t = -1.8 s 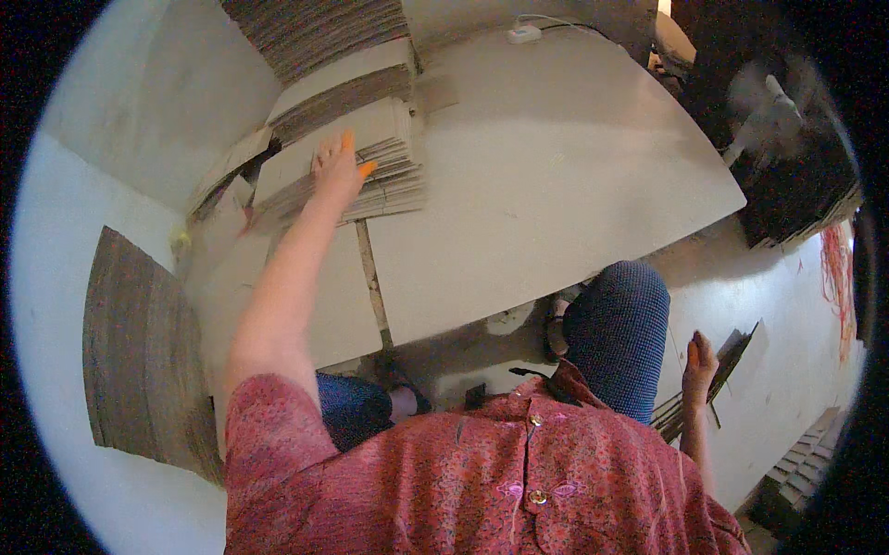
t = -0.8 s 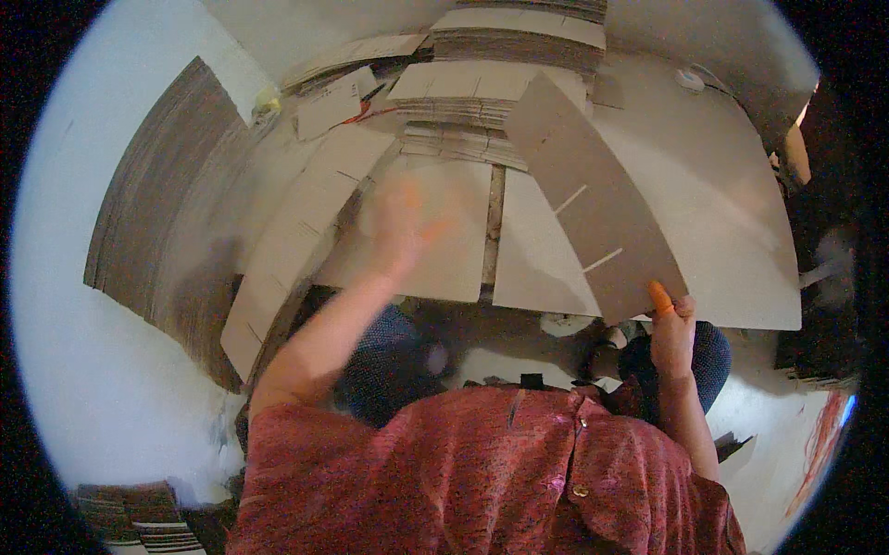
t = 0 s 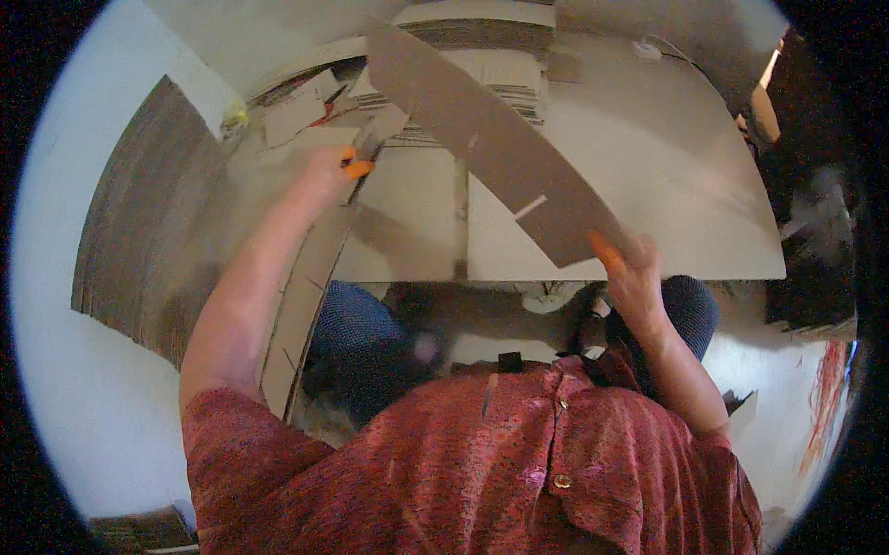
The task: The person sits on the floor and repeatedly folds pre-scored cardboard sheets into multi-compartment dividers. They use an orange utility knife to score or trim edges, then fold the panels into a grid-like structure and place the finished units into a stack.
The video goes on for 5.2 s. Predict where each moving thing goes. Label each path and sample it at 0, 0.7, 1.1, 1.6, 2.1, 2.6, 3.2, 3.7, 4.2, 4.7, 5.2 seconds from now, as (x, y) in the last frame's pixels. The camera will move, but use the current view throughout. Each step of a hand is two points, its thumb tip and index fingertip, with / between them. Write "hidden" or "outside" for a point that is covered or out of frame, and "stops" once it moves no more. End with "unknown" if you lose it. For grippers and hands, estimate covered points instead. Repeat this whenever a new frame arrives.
short slotted cardboard strip: (493, 146) (561, 202) (562, 208) (549, 180) (546, 214) (533, 200) (544, 190) (628, 163) (673, 171) stops
long slotted cardboard strip: (317, 257) (509, 302) (540, 313) (552, 289) (549, 300) (515, 316) (534, 316) (585, 279) (592, 251) stops
long slotted cardboard strip: hidden (393, 345) (403, 315) (469, 300) (465, 285) (467, 287) (493, 285) (542, 246) (578, 216) stops
long slotted cardboard strip: hidden hidden hidden hidden hidden (298, 231) (417, 276) (495, 221) (545, 193) (537, 197) (515, 189)
short slotted cardboard strip: hidden hidden hidden hidden hidden (445, 71) (445, 71) (445, 71) (450, 71) (664, 100) (678, 163)
left hand: (362, 174)/(347, 170) (519, 244)/(508, 223) (443, 264)/(440, 256) (489, 229)/(491, 233) (494, 226)/(496, 224) (312, 195)/(303, 199) (472, 191)/(453, 199) (495, 115)/(479, 96) (485, 74)/(483, 72) (576, 165)/(573, 142) (522, 176)/(522, 172)
right hand: (590, 236)/(587, 235) (619, 260)/(623, 252) (587, 213)/(588, 198) (598, 216)/(593, 203) (588, 228)/(584, 220) (592, 235)/(578, 210) (615, 247)/(598, 214) (664, 202)/(649, 175) (677, 141)/(681, 122) (727, 176)/(725, 164) (726, 258)/(728, 241)

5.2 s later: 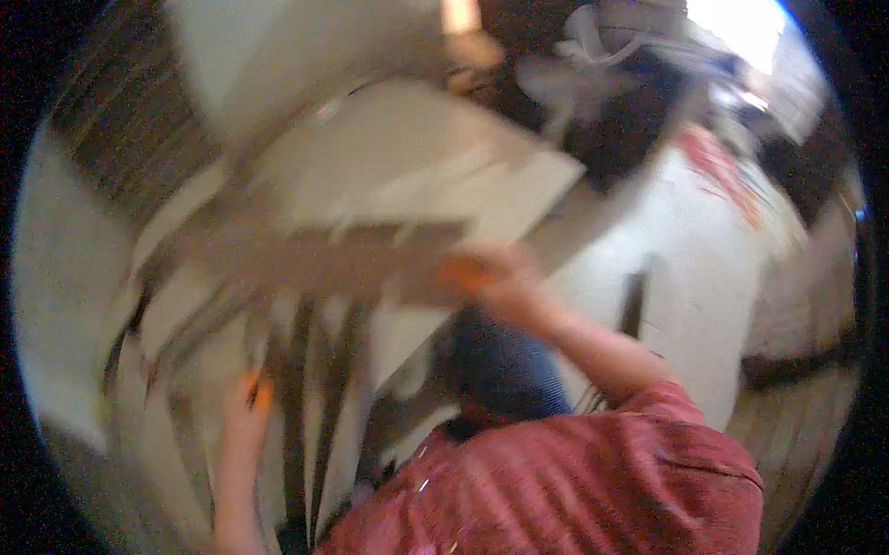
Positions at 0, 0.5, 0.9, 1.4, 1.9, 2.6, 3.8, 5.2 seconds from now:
long slotted cardboard strip: (278, 382) (261, 383) (265, 383) (277, 361) (260, 381) (270, 401) (211, 409) (211, 409)
short slotted cardboard strip: (340, 264) (319, 337) (325, 352) (325, 328) (320, 322) (307, 308) (323, 319) (326, 253)
short slotted cardboard strip: hidden hidden hidden hidden (163, 325) (163, 325) (163, 325) (278, 330)
left hand: (263, 385)/(263, 377) (250, 429)/(250, 418) (252, 434)/(247, 426) (261, 379)/(257, 368) (293, 386)/(280, 371) (301, 358)/(280, 349) (250, 323)/(246, 327) (191, 324)/(186, 314)
right hand: (459, 274)/(449, 258) (404, 324)/(401, 318) (409, 344)/(402, 337) (414, 340)/(406, 332) (418, 329)/(411, 319) (416, 327)/(401, 292) (425, 318)/(372, 299) (387, 351)/(379, 342)

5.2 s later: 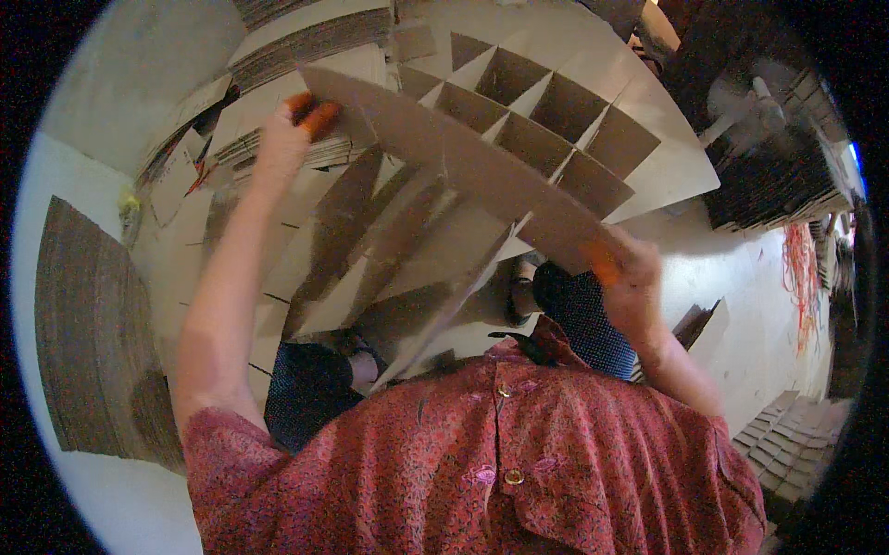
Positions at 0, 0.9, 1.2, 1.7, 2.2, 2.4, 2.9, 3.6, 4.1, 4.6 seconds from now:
short slotted cardboard strip: (567, 107) (567, 107) (567, 107) (567, 107) (567, 107) (567, 107) (593, 77) hidden hidden hidden
long slotted cardboard strip: (493, 257) (493, 257) (541, 194) (531, 210) (531, 210) (531, 210) (560, 220) hidden hidden hidden
long slotted cardboard strip: (410, 229) (410, 229) (410, 229) (410, 229) (410, 229) (410, 229) (471, 184) hidden hidden hidden
long slotted cardboard strip: (347, 215) (347, 215) (347, 215) (347, 215) (347, 215) (347, 215) (391, 157) hidden hidden hidden
short slotted cardboard strip: (521, 136) (521, 136) (521, 136) (521, 136) (521, 136) (521, 136) (555, 116) hidden hidden hidden
short slotted cardboard strip: (465, 160) (472, 195) (485, 161) (489, 162) (494, 163) (494, 163) (510, 167) hidden hidden hidden
short slotted cardboard strip: hidden (301, 90) (290, 97) (433, 102) (428, 199) (431, 227) (461, 247) hidden hidden hidden
short slotted cardboard strip: hidden hidden hidden hidden (305, 90) (305, 90) (305, 90) (305, 90) (323, 83) (325, 83)
left hand: (334, 109)/(330, 98) (371, 147)/(364, 153) (345, 100)/(331, 79) (432, 175)/(446, 144) (290, 150)/(288, 139) (328, 176)/(319, 169) (345, 159)/(354, 163) (369, 109)/(358, 83) (331, 91)/(332, 80) (361, 80)/(367, 67)
right hand: (583, 246)/(578, 233) (574, 249)/(538, 196) (588, 218)/(557, 163) (570, 144)/(548, 133) (580, 268)/(574, 255) (547, 276)/(541, 270) (614, 173)/(627, 155) (681, 273)/(709, 220) (709, 379)/(730, 365) (673, 320)/(676, 314)

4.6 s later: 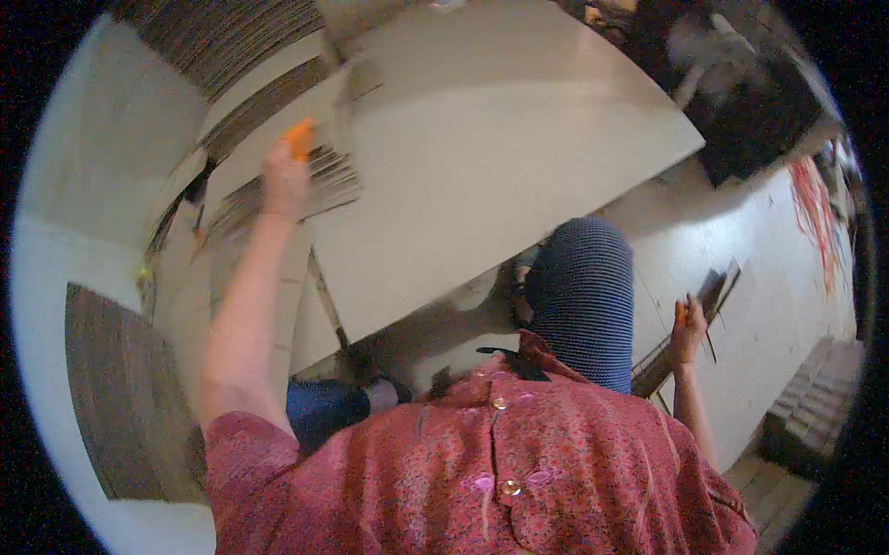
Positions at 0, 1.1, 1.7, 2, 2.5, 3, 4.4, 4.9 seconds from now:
short slotted cardboard strip: (278, 153) (304, 247) (297, 294) (309, 274) (277, 266) (326, 274) (427, 133) (529, 150)
long slotted cardboard strip: hidden (354, 378) (335, 394) (357, 381) (351, 377) (390, 358) (431, 287) (467, 294)
long slotted cardboard strip: hidden hidden (224, 357) (228, 356) (322, 371) (323, 370) (373, 271) (385, 284)
long slotted cardboard strip: hidden hidden hidden hidden hidden (217, 335) (356, 254) (367, 231)
short slotted cardboard strip: hidden hidden (226, 189) (226, 189) (226, 189) (226, 189) (261, 148) (266, 141)
left hand: (310, 140)/(313, 126) (353, 307)/(351, 303) (228, 312)/(207, 310) (212, 319)/(209, 323) (320, 298)/(319, 291) (244, 287)/(222, 283) (322, 150)/(299, 125) (319, 131)/(322, 110)
right hand: (680, 307)/(683, 299) (425, 267)/(425, 261) (382, 279)/(370, 238) (378, 253)/(374, 239) (396, 255)/(384, 245) (417, 256)/(382, 221) (499, 134)/(471, 114) (460, 90)/(464, 71)

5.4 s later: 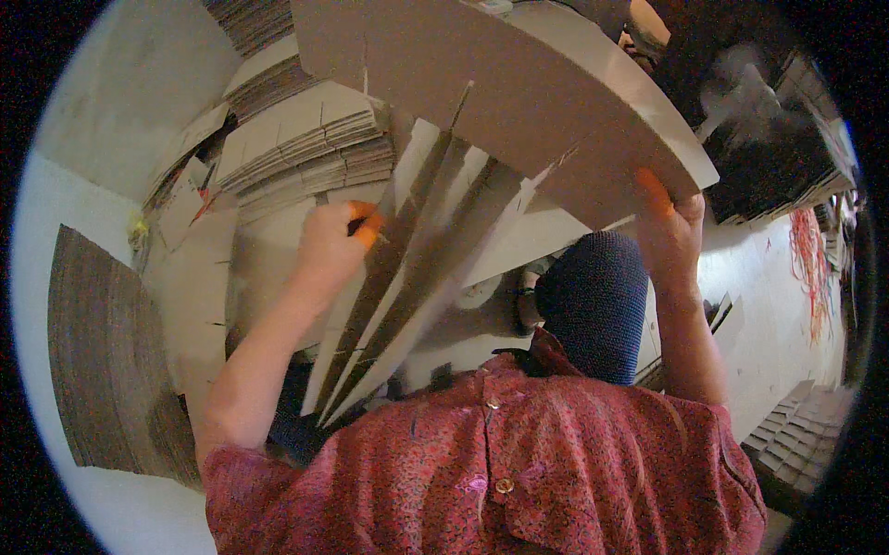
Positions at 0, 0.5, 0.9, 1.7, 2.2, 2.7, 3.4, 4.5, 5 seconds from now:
long slotted cardboard strip: (372, 250) (361, 262) (356, 255) (392, 232) (363, 227) stops
short slotted cardboard strip: (500, 104) (488, 136) (485, 146) (498, 176) (428, 186) (481, 210) (512, 188) (522, 196) (522, 196)
short slotted cardboard strip: (292, 125) (292, 125) (292, 125) (292, 125) (292, 125) (292, 125) (290, 141) (462, 222) (457, 243)
left hand: (378, 223)/(373, 214) (347, 241)/(345, 232) (340, 235)/(339, 227) (449, 207)/(426, 179) (348, 183)/(333, 164) (345, 166)/(339, 166) (333, 143)/(328, 138) (341, 150)/(334, 128) (354, 210)/(346, 181)
right hand: (635, 173)/(626, 156) (620, 188)/(613, 174) (616, 193)/(609, 180) (580, 235)/(573, 230) (529, 265)/(519, 204) (566, 266)/(536, 223) (597, 233)/(589, 192) (575, 299)/(572, 281) (562, 311)/(573, 251)

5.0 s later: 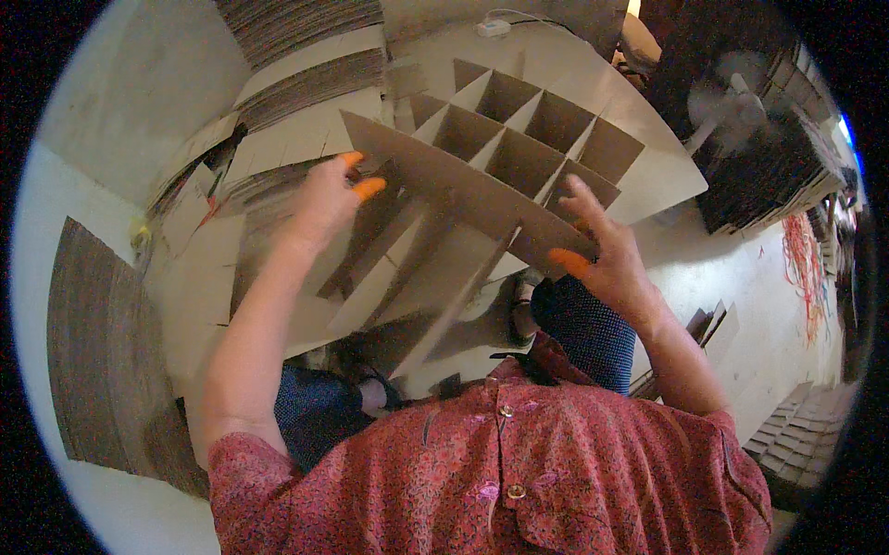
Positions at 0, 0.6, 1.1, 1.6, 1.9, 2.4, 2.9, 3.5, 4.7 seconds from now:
short slotted cardboard strip: (556, 121) (556, 121) (556, 121) (556, 121) (556, 121) (554, 102) hidden hidden hidden
long slotted cardboard strip: (479, 277) (518, 240) (511, 239) (511, 239) (511, 239) (528, 241) hidden hidden hidden
long slotted cardboard strip: (403, 236) (403, 236) (403, 236) (403, 236) (403, 236) (459, 215) hidden hidden hidden
long slotted cardboard strip: (368, 222) (368, 222) (368, 222) (368, 222) (368, 222) (390, 194) hidden hidden hidden
short slotted cardboard strip: (465, 194) (473, 194) (475, 196) (478, 198) (478, 198) (485, 190) hidden hidden hidden
short slotted cardboard strip: (299, 139) (301, 139) (433, 176) (422, 242) (421, 269) (452, 270) hidden hidden hidden
short slotted cardboard strip: hidden hidden hidden (303, 134) (303, 134) (303, 134) (303, 134) (300, 163) (435, 259)
left hand: (370, 182)/(362, 159) (341, 152)/(333, 137) (418, 245)/(442, 217) (303, 205)/(296, 187) (323, 234)/(320, 223) (349, 209)/(378, 219) (414, 189)/(408, 168) (338, 169)/(334, 154) (453, 247)/(455, 226)
right hand: (561, 249)/(563, 191) (572, 231)/(550, 190) (535, 177)/(513, 175) (557, 274)/(552, 259) (532, 291)/(525, 282) (547, 213)/(552, 191) (583, 261)/(585, 203) (733, 402)/(756, 387) (486, 303)/(479, 295)

